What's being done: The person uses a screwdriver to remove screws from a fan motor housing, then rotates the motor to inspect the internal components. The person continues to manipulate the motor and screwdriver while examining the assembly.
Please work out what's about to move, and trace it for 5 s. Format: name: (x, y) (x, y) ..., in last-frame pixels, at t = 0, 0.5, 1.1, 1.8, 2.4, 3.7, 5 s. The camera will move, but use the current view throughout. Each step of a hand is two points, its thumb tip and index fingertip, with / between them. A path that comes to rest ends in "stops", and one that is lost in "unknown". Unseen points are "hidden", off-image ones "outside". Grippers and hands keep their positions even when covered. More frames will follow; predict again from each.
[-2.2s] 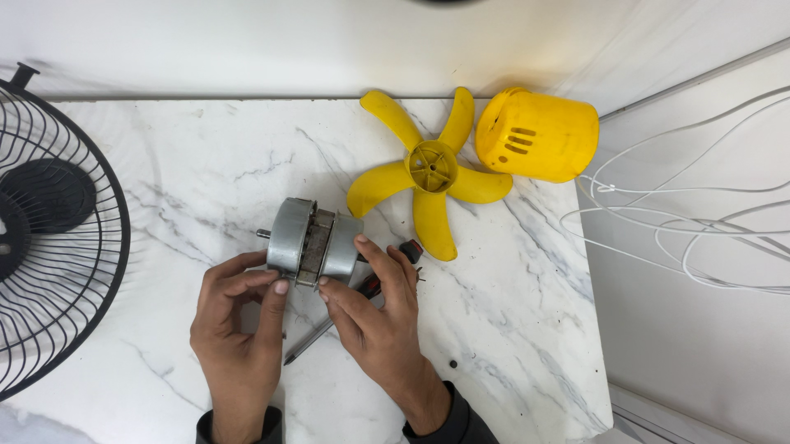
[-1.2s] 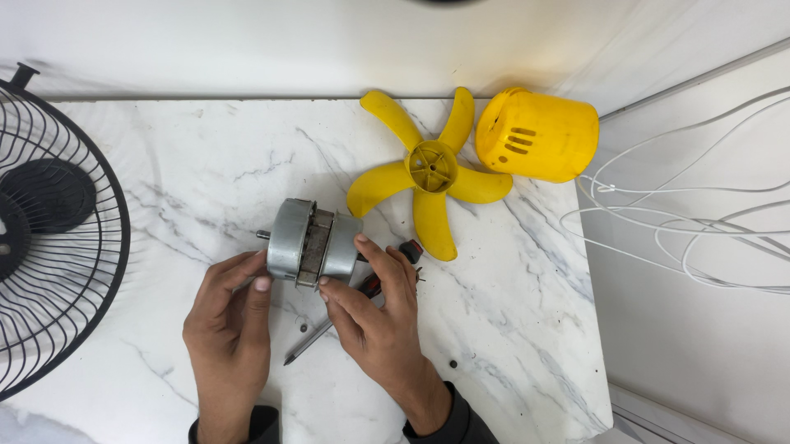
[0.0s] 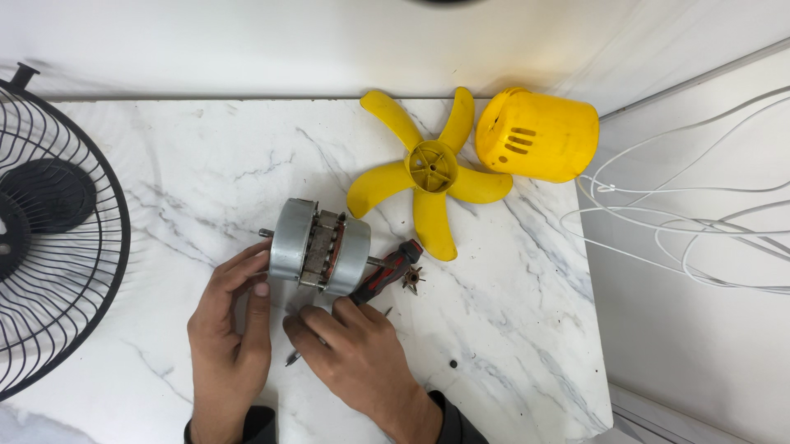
silver fan motor: (320, 248) (320, 246) (319, 246) (320, 246) (320, 244) (311, 251) (309, 261)
left hand: (262, 284)/(264, 256) (259, 283)/(266, 258) (285, 305)/(263, 252) (332, 310)/(277, 236) (349, 296)/(285, 241) (348, 293)/(280, 235) (339, 306)/(295, 223)
right hand: (308, 345)/(296, 324) (316, 348)/(300, 331) (311, 349)/(307, 337) (359, 299)/(362, 286) (354, 294)/(360, 258) (347, 296)/(353, 261) (358, 294)/(357, 259)

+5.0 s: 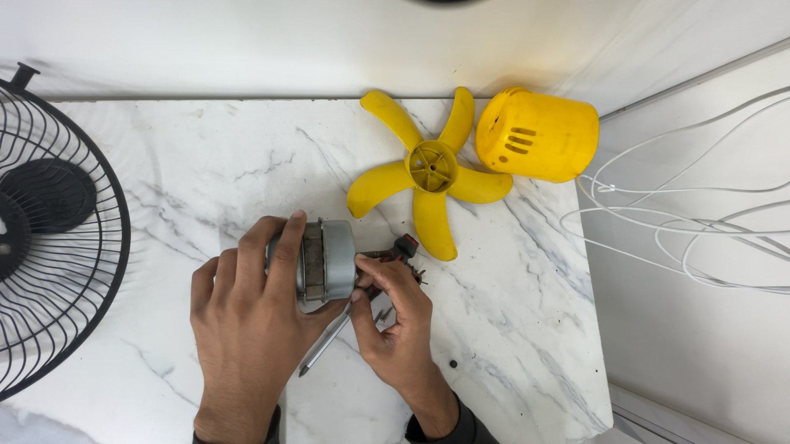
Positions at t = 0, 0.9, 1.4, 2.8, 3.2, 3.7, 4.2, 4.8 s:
silver fan motor: (310, 260) (314, 261) (311, 264) (299, 277) (302, 276) (280, 271) (285, 274) (320, 287)
left hand: (339, 305)/(295, 222) (337, 300)/(310, 226) (332, 296)/(304, 230) (345, 294)/(281, 248) (345, 294)/(282, 244) (319, 285)/(232, 243) (318, 290)/(239, 246) (326, 301)/(284, 264)
right hand: (359, 293)/(357, 258) (360, 295)/(359, 255) (352, 306)/(343, 254) (345, 270)/(316, 234) (386, 253)/(375, 230) (385, 296)/(394, 285) (346, 295)/(347, 285) (311, 344)/(392, 227)

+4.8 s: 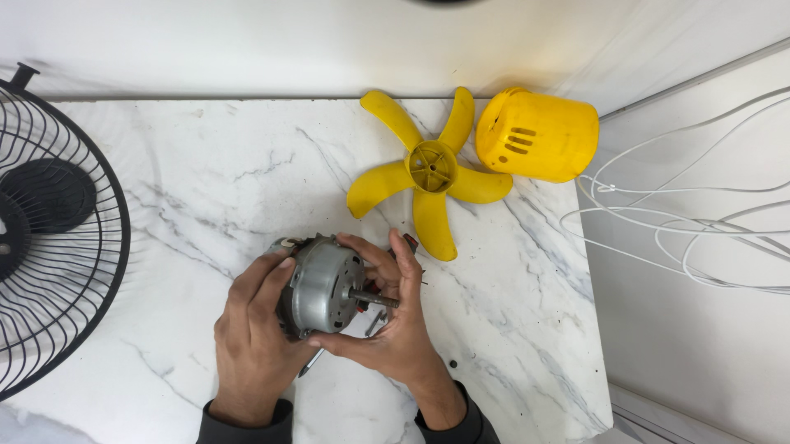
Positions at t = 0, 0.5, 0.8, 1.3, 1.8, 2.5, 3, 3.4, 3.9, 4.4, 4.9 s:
silver fan motor: (320, 287) (320, 286) (317, 288) (320, 304) (333, 306) (347, 297) (351, 294) (352, 294) (352, 292) (345, 298) (334, 298)
left hand: (326, 301)/(283, 264) (322, 294)/(284, 260) (318, 294)/(279, 266) (336, 311)/(271, 283) (354, 315)/(286, 278) (339, 335)/(311, 262) (345, 330)/(307, 254) (357, 331)/(290, 240) (367, 317)/(306, 257) (364, 320)/(305, 266) (356, 319)/(288, 274)
right hand: (311, 344)/(391, 228) (308, 337)/(347, 249) (305, 340)/(345, 252) (298, 374)/(356, 253) (303, 364)/(355, 260) (319, 348)/(366, 255) (321, 345)/(373, 236) (323, 347)/(372, 237) (334, 346)/(366, 234) (329, 356)/(358, 240) (311, 359)/(352, 241)

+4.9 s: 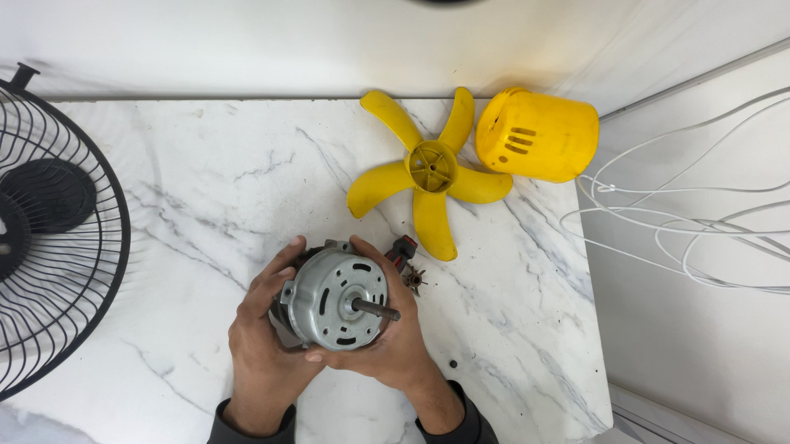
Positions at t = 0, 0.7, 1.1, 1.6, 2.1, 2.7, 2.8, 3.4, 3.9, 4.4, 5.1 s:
silver fan motor: (333, 298) (315, 285) (302, 275) (305, 270) (299, 254) stops
left hand: (355, 319)/(287, 274) (339, 301)/(269, 261) (335, 298)/(257, 254) (330, 311)/(267, 239) (324, 299)/(276, 257) (324, 305)/(287, 262) (322, 303)/(286, 261) (270, 297)/(282, 272) (314, 337)/(316, 328) (337, 340)/(333, 324) (264, 311)/(262, 292)
right hand: (311, 359)/(351, 241) (303, 338)/(356, 269) (310, 320)/(340, 275) (318, 313)/(353, 281) (329, 294)/(345, 275) (317, 328)/(330, 319) (321, 323)/(328, 314) (325, 325)/(334, 323) (340, 329)/(350, 320) (341, 339)/(348, 327) (336, 306)/(336, 301)

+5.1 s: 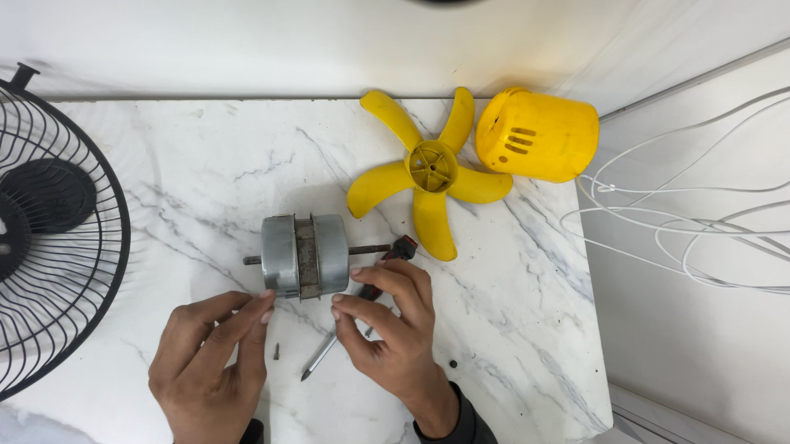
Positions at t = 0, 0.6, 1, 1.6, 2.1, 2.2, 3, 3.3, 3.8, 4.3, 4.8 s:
left hand: (266, 312)/(264, 293) (279, 309)/(274, 293) (281, 306)/(272, 293) (276, 309)/(282, 301) (290, 304)/(283, 300) (288, 305)/(281, 300) (279, 306)/(274, 300) (280, 304)/(273, 300) (282, 304)/(277, 289) stops
right hand: (338, 306)/(339, 302) (316, 308)/(326, 288) (321, 299)/(333, 291) stops

